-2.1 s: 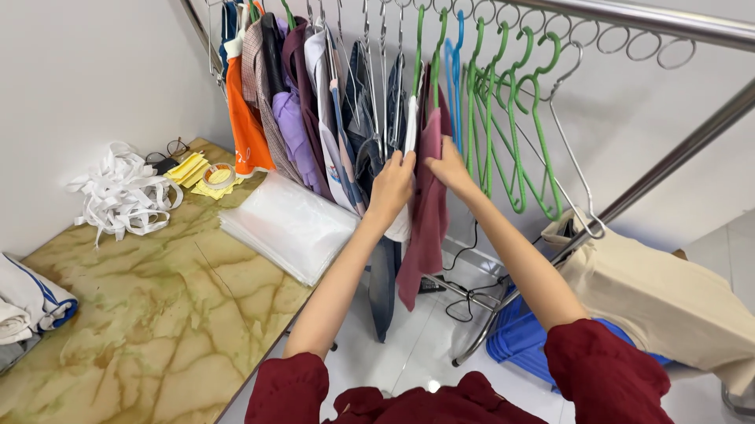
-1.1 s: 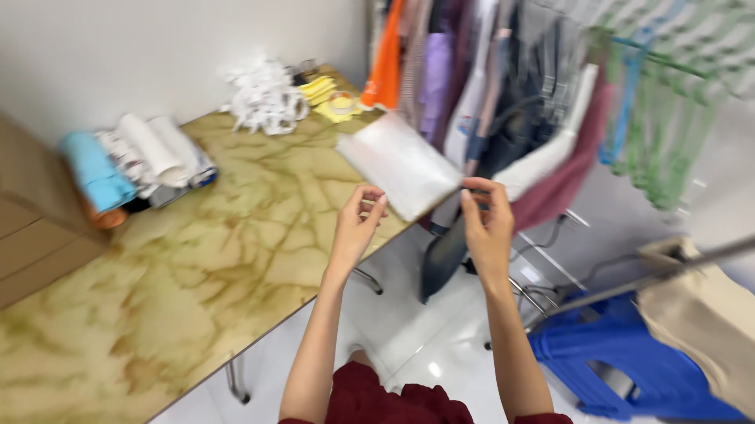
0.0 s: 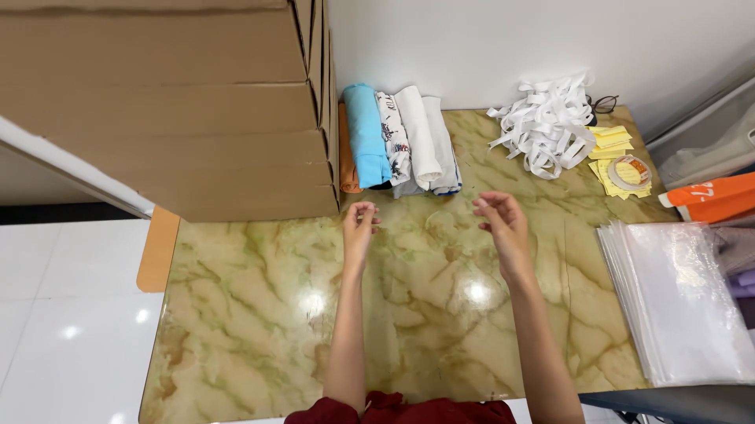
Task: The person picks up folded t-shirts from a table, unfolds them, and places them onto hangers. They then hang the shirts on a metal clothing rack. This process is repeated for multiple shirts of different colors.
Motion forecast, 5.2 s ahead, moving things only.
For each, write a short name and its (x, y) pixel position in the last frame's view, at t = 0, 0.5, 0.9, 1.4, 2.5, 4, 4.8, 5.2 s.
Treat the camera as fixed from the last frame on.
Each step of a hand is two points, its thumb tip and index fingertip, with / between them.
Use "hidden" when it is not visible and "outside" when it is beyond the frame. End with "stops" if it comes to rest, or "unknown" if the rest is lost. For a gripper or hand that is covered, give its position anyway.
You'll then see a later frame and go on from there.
light blue polo shirt: (367, 135) (367, 133) (383, 144) (550, 266) outside outside outside outside
left hand: (371, 207)/(373, 206) (372, 161)/(371, 170) (390, 163)/(382, 164) (513, 317)/(503, 319) (657, 410)/(641, 382) outside outside outside
right hand: (480, 203)/(482, 196) (468, 202)/(463, 220) (470, 214)/(465, 225) (565, 256)/(542, 248) outside outside outside outside

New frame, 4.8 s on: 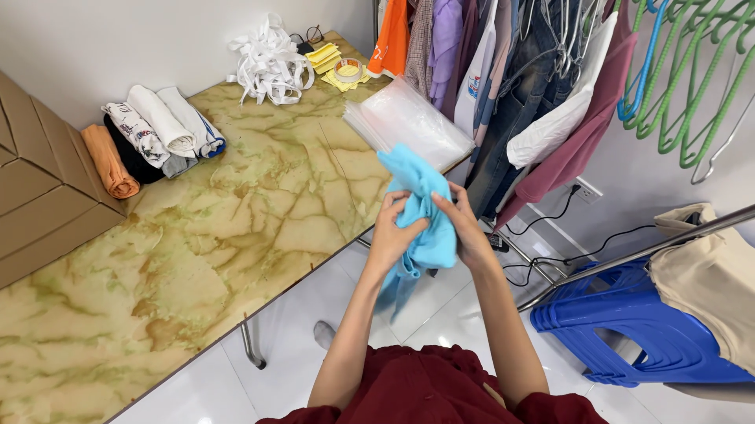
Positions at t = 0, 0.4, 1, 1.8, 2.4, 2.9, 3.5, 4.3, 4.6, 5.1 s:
light blue polo shirt: (420, 218) (428, 233) (429, 212) (412, 233) (447, 219) (481, 220) (464, 184) (455, 192) (447, 195) (417, 215)
blue plastic hanger: (643, 59) (643, 59) (643, 59) (643, 59) (643, 59) (643, 59) (661, 2) (656, 53) (569, 127) (572, 124)
left hand: (424, 223)/(424, 210) (437, 237)/(429, 226) (449, 222)/(420, 197) (423, 205)/(420, 190) (441, 202)/(446, 193) (474, 135)/(471, 157) (472, 115)/(461, 113) (469, 132)/(449, 122) (468, 131)/(453, 121) (450, 149)/(450, 146)
right hand: (432, 194)/(440, 182) (444, 195)/(446, 192) (436, 181)/(449, 174) (416, 212)/(426, 186) (491, 187)/(479, 190) (549, 167)/(556, 158) (610, 86)/(634, 74) (602, 145)/(594, 168) (583, 144)/(569, 148) (553, 150)/(521, 167)

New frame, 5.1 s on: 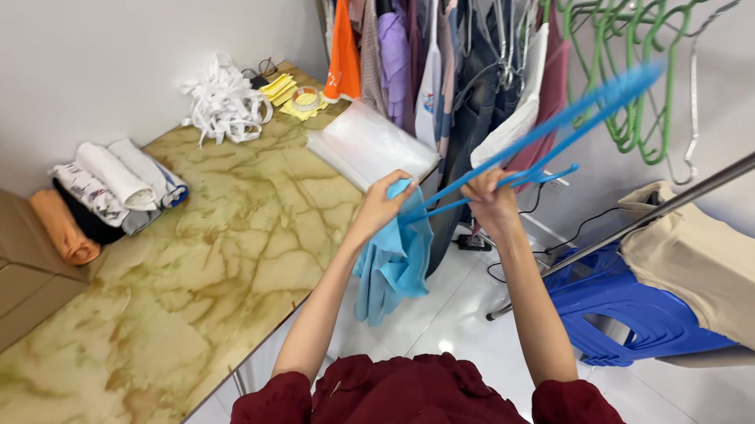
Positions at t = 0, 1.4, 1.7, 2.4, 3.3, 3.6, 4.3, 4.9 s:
light blue polo shirt: (394, 253) (429, 260) (427, 280) (445, 274) (510, 277) (567, 295) (609, 259) (564, 171)
blue plastic hanger: (531, 153) (454, 214) (451, 222) (458, 188) (529, 191) (563, 194) (600, 147) (596, 53)
dusty pink shirt: (549, 100) (549, 100) (549, 100) (549, 100) (549, 100) (549, 100) (550, 123) (573, 57)
white short-sleeved top: (519, 112) (519, 112) (519, 112) (519, 112) (519, 112) (519, 112) (519, 112) (533, 64)
left hand: (417, 182)/(417, 179) (392, 223)/(380, 226) (411, 234)/(386, 205) (398, 210)/(388, 209) (453, 203)/(451, 187) (494, 172)/(503, 170) (536, 140)/(533, 125) (553, 104)/(531, 110)
right hand: (518, 170)/(491, 189) (453, 194)/(461, 212) (447, 208)/(449, 219) (503, 237)/(511, 223) (564, 236)/(562, 232) (611, 246)/(600, 254) (630, 182)/(634, 182) (593, 97)/(590, 112)

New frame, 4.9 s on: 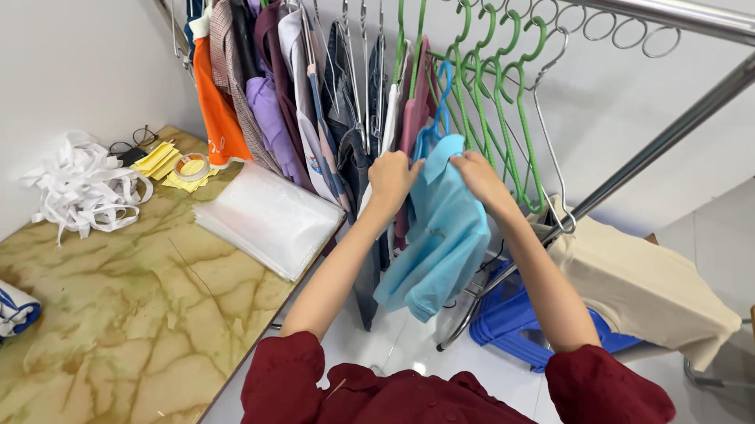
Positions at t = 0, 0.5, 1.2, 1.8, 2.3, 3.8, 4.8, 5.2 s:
light blue polo shirt: (442, 230) (424, 200) (427, 192) (424, 186) (414, 193) stops
blue plastic hanger: (442, 115) (435, 45) (437, 53) (432, 62) stops
off-white t-shirt: outside outside outside outside outside outside (20, 284) (130, 290)
dusty pink shirt: (413, 130) (403, 138) (402, 156) (401, 174) (389, 195) stops
white short-sleeved top: (389, 130) (388, 122) (388, 128) (379, 179) stops
left hand: (420, 163)/(402, 171) (402, 161)/(396, 175) (406, 164)/(394, 171) (395, 220)/(391, 219) (309, 290)/(317, 288) outside (14, 353)/(33, 328) (130, 305)/(175, 301)
right hand: (448, 159)/(453, 169) (434, 108)/(433, 116) (419, 140)/(426, 131) (424, 243)/(426, 214) (355, 277)/(365, 261) outside (45, 277)/(60, 283) (117, 282)/(117, 295)

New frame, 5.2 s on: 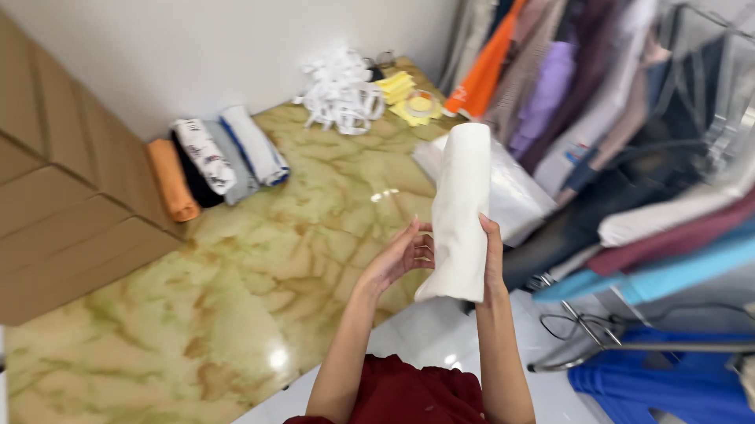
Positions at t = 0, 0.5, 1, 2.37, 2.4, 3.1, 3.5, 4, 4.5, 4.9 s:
off-white t-shirt: (461, 212) (573, 277) (536, 262) (575, 290) (579, 289) (554, 293) (535, 307) (544, 274) (568, 254) (572, 246)
left hand: (416, 218)/(435, 229) (524, 238)/(514, 233) (456, 249)/(445, 230) (537, 285)/(527, 266) (533, 284)/(526, 265) (457, 257)/(446, 232) (488, 258)/(459, 233) (504, 287)/(495, 246) (549, 263)/(524, 229) (561, 255)/(547, 246)
right hand: (461, 201)/(431, 208) (619, 271)/(572, 247) (590, 270)/(562, 251) (548, 299)/(546, 264) (554, 296)/(552, 260) (599, 284)/(588, 256) (571, 274)/(566, 263) (554, 258)/(596, 243) (549, 251)/(567, 244) (556, 259)/(548, 234)

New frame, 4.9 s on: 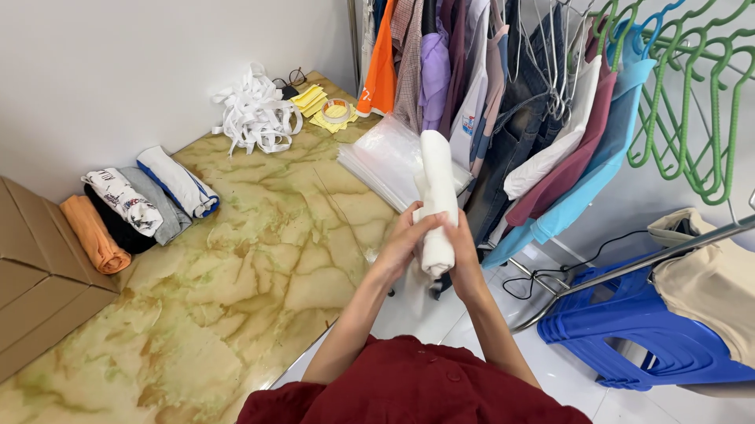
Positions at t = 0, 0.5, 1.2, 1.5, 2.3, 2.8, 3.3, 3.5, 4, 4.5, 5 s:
off-white t-shirt: (436, 203) (431, 206) (465, 234) (467, 242) (462, 247) (443, 271) (433, 245) (433, 249) (454, 249) (517, 243) (509, 239)
green plastic hanger: hidden hidden hidden hidden hidden hidden hidden hidden (654, 77) (654, 77) (677, 60)
left hand: (446, 215)/(439, 211) (421, 197)/(414, 197) (471, 250)/(450, 223) (463, 241)/(447, 236) (436, 212)/(435, 234) (439, 215)/(446, 225) (405, 195)/(411, 193) (369, 200)/(376, 206) (392, 170)/(390, 169) (517, 187)/(513, 191) (515, 178)/(514, 183)
right hand: (442, 219)/(438, 201) (427, 263)/(448, 194) (495, 204)/(474, 213) (496, 200)/(483, 214) (482, 220)/(483, 218) (441, 247)/(442, 257) (472, 220)/(482, 209) (520, 226)/(526, 206) (546, 201)/(564, 209) (639, 145)/(655, 127) (642, 104)/(632, 105)

